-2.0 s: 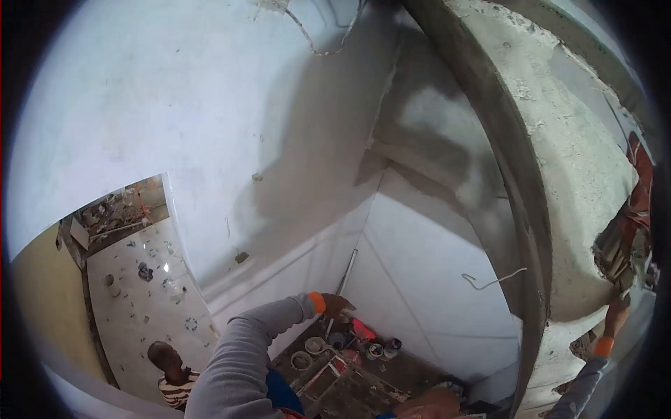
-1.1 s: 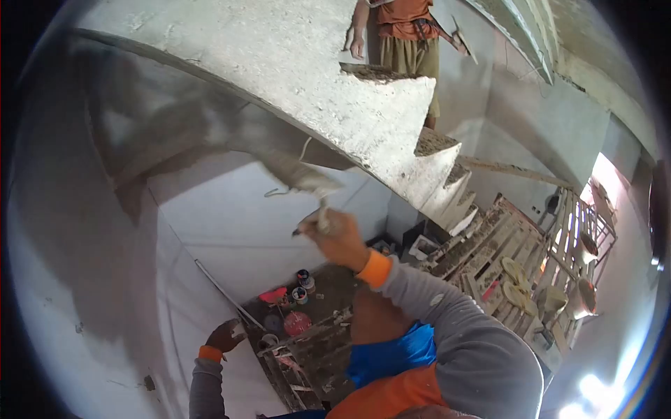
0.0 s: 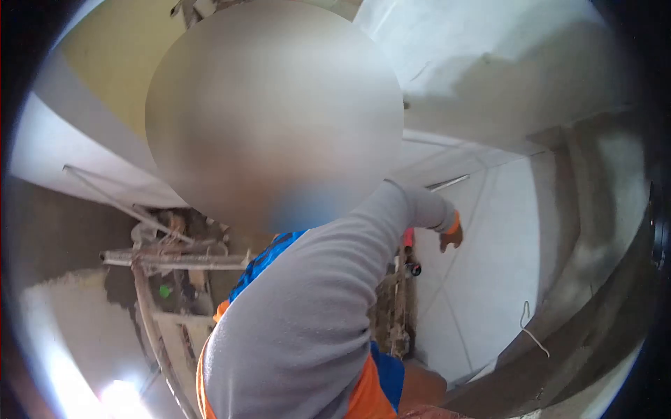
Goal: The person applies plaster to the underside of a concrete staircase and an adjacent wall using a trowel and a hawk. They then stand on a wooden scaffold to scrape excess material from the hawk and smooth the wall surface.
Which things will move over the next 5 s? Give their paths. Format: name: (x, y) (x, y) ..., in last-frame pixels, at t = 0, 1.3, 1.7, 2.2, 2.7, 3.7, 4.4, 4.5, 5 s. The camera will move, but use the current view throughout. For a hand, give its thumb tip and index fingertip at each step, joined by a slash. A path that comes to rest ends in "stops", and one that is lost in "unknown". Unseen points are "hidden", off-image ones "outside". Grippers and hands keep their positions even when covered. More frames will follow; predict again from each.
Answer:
left hand: (440, 253)/(456, 247) (439, 257)/(453, 251) (549, 330)/(561, 321) (591, 392)/(592, 365) (587, 404)/(584, 372) (562, 410)/(564, 373) outside outside outside

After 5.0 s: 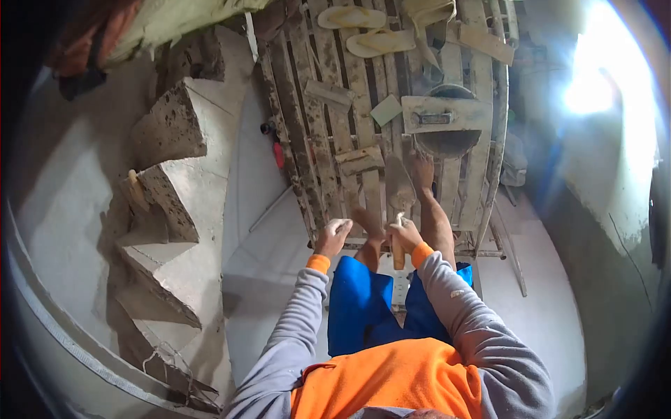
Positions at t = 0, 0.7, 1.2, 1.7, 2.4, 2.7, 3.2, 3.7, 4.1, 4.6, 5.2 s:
pointed steel trowel with wooden handle: (399, 193) (332, 196) (333, 196) (304, 189) (286, 199) (280, 205) (273, 214) (264, 207) (264, 209) (240, 183) (242, 188)
mortar-stained wooden hawk float: (360, 160) (358, 160) (359, 164) (321, 120) (300, 162) (290, 169) (299, 172) (297, 155) (280, 172) (290, 176) (313, 200)
left hand: (352, 224)/(349, 220) (353, 225)/(351, 228) (351, 231)/(345, 224) (316, 250)/(317, 239) (295, 252)/(297, 241) (287, 257)/(287, 252) (285, 262)/(287, 256) (277, 255)/(276, 249) (269, 249)/(270, 243) (265, 241)/(264, 233) (270, 230)/(269, 227)
right hand: (387, 229)/(384, 227) (365, 172)/(369, 160) (368, 162)/(370, 157) (317, 144)/(324, 118) (313, 177)/(307, 156) (300, 185)/(298, 163) (297, 205)/(304, 191) (285, 196)/(291, 181) (277, 200)/(273, 183) (280, 199)/(278, 180) (306, 217)/(309, 202)

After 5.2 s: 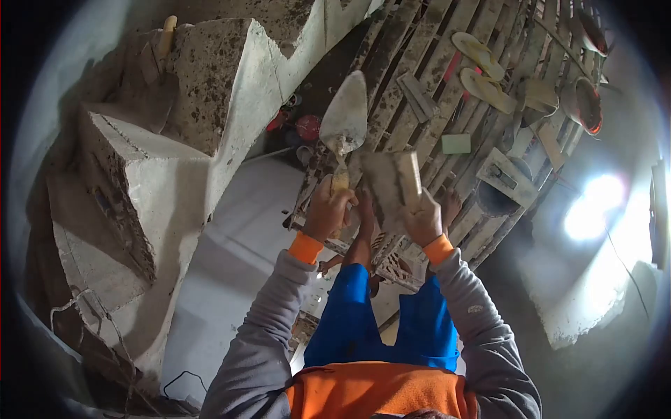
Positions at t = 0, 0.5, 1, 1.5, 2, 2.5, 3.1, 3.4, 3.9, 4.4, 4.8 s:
pointed steel trowel with wooden handle: (344, 124) (358, 163) (352, 156) (371, 168) (360, 175) (375, 176) (359, 194) (363, 169) (351, 183) (331, 200) (352, 200)
mortar-stained wooden hawk float: (393, 186) (394, 151) (382, 180) (425, 147) (404, 160) (423, 156) (379, 166) (398, 191) (379, 159) (404, 168) (418, 207)
left hand: (351, 195)/(345, 190) (333, 202)/(322, 198) (351, 207)/(341, 203) (339, 200)/(334, 191) (345, 199)/(342, 192) (344, 198)/(341, 191) (361, 216)/(354, 212) (360, 222)/(356, 220) (332, 226)/(323, 218) (331, 249)/(328, 242) (382, 263)/(381, 246)
right hand: (399, 203)/(410, 189) (413, 176)/(416, 162) (395, 211)/(393, 193) (430, 159)/(433, 146) (416, 167)/(420, 156) (418, 167)/(419, 160) (399, 187)/(402, 171) (408, 214)/(407, 202) (392, 177)/(389, 164) (415, 192)/(415, 182) (416, 211)/(411, 205)

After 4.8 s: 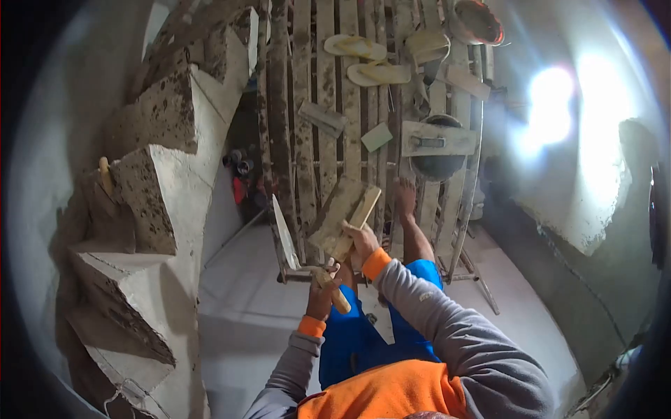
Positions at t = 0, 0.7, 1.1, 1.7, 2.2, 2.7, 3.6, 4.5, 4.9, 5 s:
pointed steel trowel with wooden handle: (287, 241) (313, 228) (329, 220) (390, 147) (409, 172) (370, 205) (340, 195) (350, 166) (322, 253) (314, 238)
mortar-stained wooden hawk float: (345, 218) (360, 211) (357, 191) (341, 192) (305, 155) (275, 177) (293, 215) (304, 225) (291, 206) (296, 207)
left hand: (337, 279)/(332, 265) (353, 250)/(343, 245) (362, 233)/(351, 229) (349, 222)/(340, 220) (259, 155)/(264, 150) (225, 171)/(240, 166) (259, 186)/(271, 196) (275, 189)/(287, 195) (289, 194)/(312, 196) (297, 199)/(320, 200)
right hand: (343, 223)/(340, 219) (358, 222)/(341, 228) (369, 217)/(362, 225) (402, 220)/(404, 213) (445, 222)/(450, 205) (416, 253)/(412, 236) (384, 215)/(380, 208) (389, 207)/(389, 200) (364, 270)/(365, 265) (358, 262)/(358, 255)

